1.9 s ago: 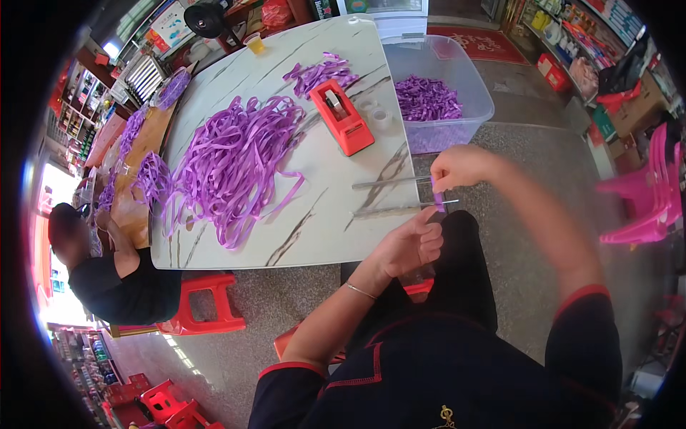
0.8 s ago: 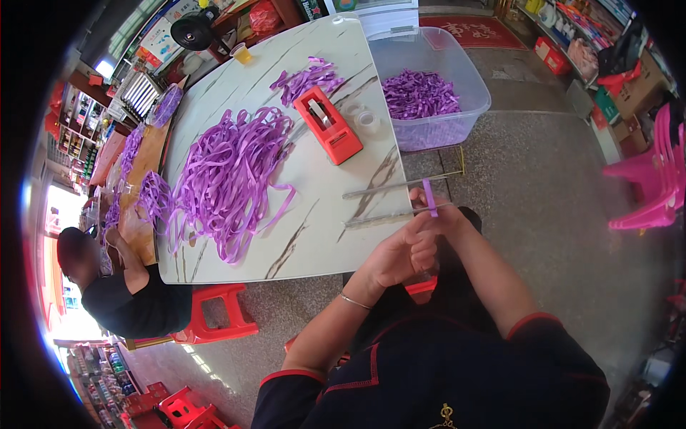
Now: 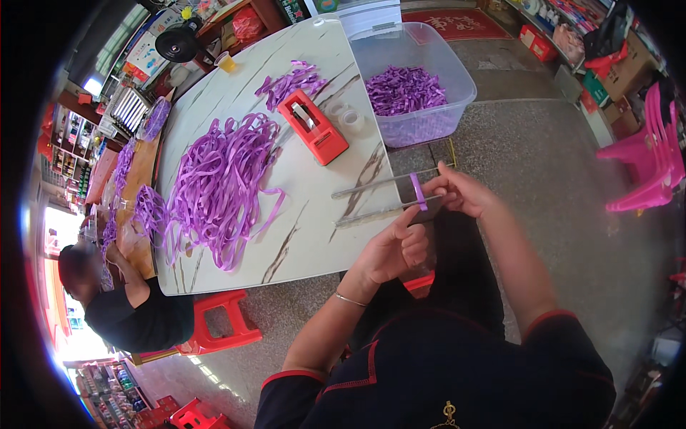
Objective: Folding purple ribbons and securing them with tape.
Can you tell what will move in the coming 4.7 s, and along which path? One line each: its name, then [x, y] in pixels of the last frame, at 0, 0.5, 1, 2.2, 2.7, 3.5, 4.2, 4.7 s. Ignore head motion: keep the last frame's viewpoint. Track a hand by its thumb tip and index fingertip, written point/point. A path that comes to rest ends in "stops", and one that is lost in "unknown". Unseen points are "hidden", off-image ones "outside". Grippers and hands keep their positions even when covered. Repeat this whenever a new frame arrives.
purple ribbon: [418, 192] [418, 191] [417, 193] [416, 192] [415, 193] [463, 177] hidden hidden
left hand: [411, 230]/[425, 206] [410, 231]/[424, 207] [407, 231]/[425, 204] [409, 231]/[423, 206] [408, 231]/[424, 204] [408, 350]/[436, 286] [228, 230]/[216, 219] [274, 186]/[256, 156]
right hand: [435, 175]/[426, 186] [425, 185]/[421, 189] [412, 191]/[405, 196] [422, 189]/[423, 192] [402, 193]/[394, 195] [456, 161]/[448, 170] outside unknown

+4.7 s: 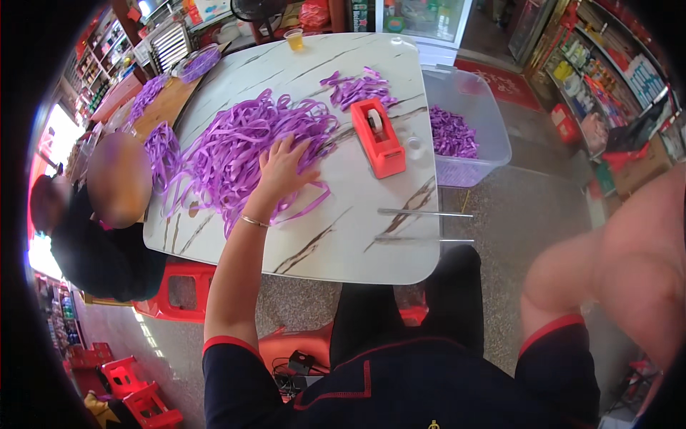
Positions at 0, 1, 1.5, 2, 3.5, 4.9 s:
purple ribbon: [314, 202] [338, 222] [328, 231] [341, 268] [504, 317] [478, 251]
left hand: [315, 174]/[308, 138] [345, 228]/[341, 223] [357, 237]/[354, 231] [423, 273]/[422, 270] [506, 279]/[509, 275] [468, 219]/[473, 237]
right hand: [660, 195]/[656, 121] [444, 251]/[441, 232] [431, 266]/[426, 247] [427, 282]/[419, 250] [523, 263]/[504, 245] [470, 314]/[468, 306]

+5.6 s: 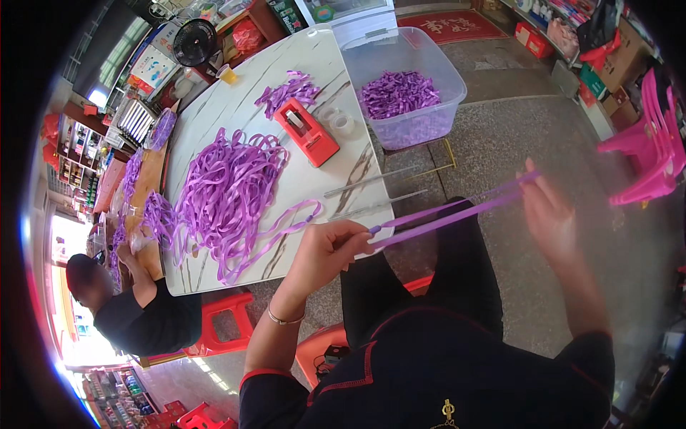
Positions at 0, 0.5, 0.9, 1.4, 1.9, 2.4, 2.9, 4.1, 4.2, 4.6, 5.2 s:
purple ribbon: [450, 212] [425, 236] [423, 247] [419, 250] [411, 236] [433, 236] [424, 164] [403, 200] [406, 200] [420, 236] [427, 249]
left hand: [365, 237]/[369, 240] [384, 249]/[401, 229] [401, 256]/[404, 247] [386, 253]/[399, 240] [398, 236]/[400, 237] [417, 221]/[419, 223] [387, 168]/[389, 161] [402, 171]/[394, 170] [402, 171]/[394, 170] [400, 169]/[394, 166] [399, 165]/[391, 164]
right hand: [527, 193]/[526, 182] [463, 231]/[465, 209] [434, 243]/[429, 226] [438, 231]/[419, 239] [423, 234]/[424, 241] [451, 221]/[450, 230] [422, 179]/[418, 180] [413, 209]/[406, 210] [415, 213]/[408, 215] [439, 308]/[438, 304] [444, 334]/[440, 327]

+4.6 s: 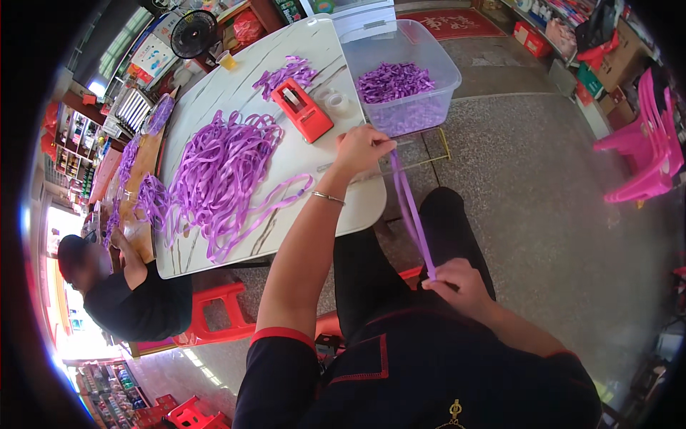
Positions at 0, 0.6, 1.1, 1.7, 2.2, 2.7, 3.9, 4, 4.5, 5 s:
purple ribbon: [412, 212] [419, 227] [431, 216] [380, 115] [404, 181] [400, 170] [400, 168] [401, 168] [399, 162] [400, 163]
left hand: [393, 147]/[387, 146] [392, 144]/[384, 144] [394, 148]/[388, 148] [387, 148]/[383, 149] [391, 152]/[388, 152] [390, 150]/[386, 151] [394, 150]/[387, 150] [394, 151]/[387, 150] [384, 167]/[393, 171] [390, 186]/[400, 176]
right hand: [432, 286]/[430, 283] [438, 315]/[433, 308] [468, 299]/[450, 277] [358, 52]/[348, 62] [413, 200]/[407, 204] [415, 177]/[399, 178] [406, 183]/[406, 185] [405, 181]/[406, 183] [407, 180]/[404, 185] [415, 171]/[416, 185]

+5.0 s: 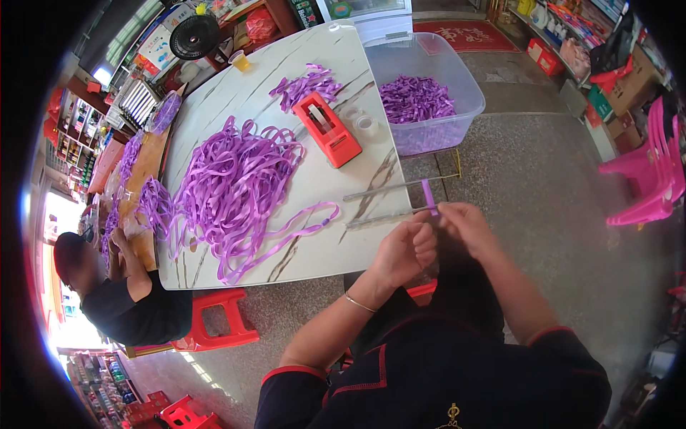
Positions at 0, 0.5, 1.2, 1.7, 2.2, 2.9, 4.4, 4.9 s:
right hand: [443, 207]/[443, 221] [337, 122]/[343, 126] [340, 149]/[344, 152] [353, 153]/[361, 149] [420, 184]/[433, 186] [432, 196]/[439, 187] [433, 189]/[427, 195] [436, 190]/[429, 196]

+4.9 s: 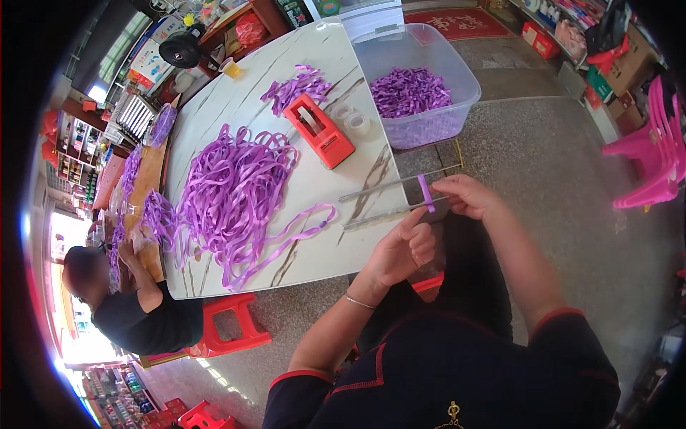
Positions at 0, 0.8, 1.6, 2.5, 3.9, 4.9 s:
purple ribbon: [302, 225] [302, 225] [302, 225] [302, 225] [302, 225] [371, 264]
left hand: [415, 230]/[432, 206] [413, 230]/[433, 207] [416, 231]/[433, 208] [415, 225]/[429, 212] [276, 95]/[275, 89] [374, 258]/[378, 254]
right hand: [434, 183]/[428, 190] [416, 191]/[409, 199] [427, 187]/[440, 185] [425, 183]/[411, 188] [392, 237]/[378, 231] [405, 250]/[384, 222]

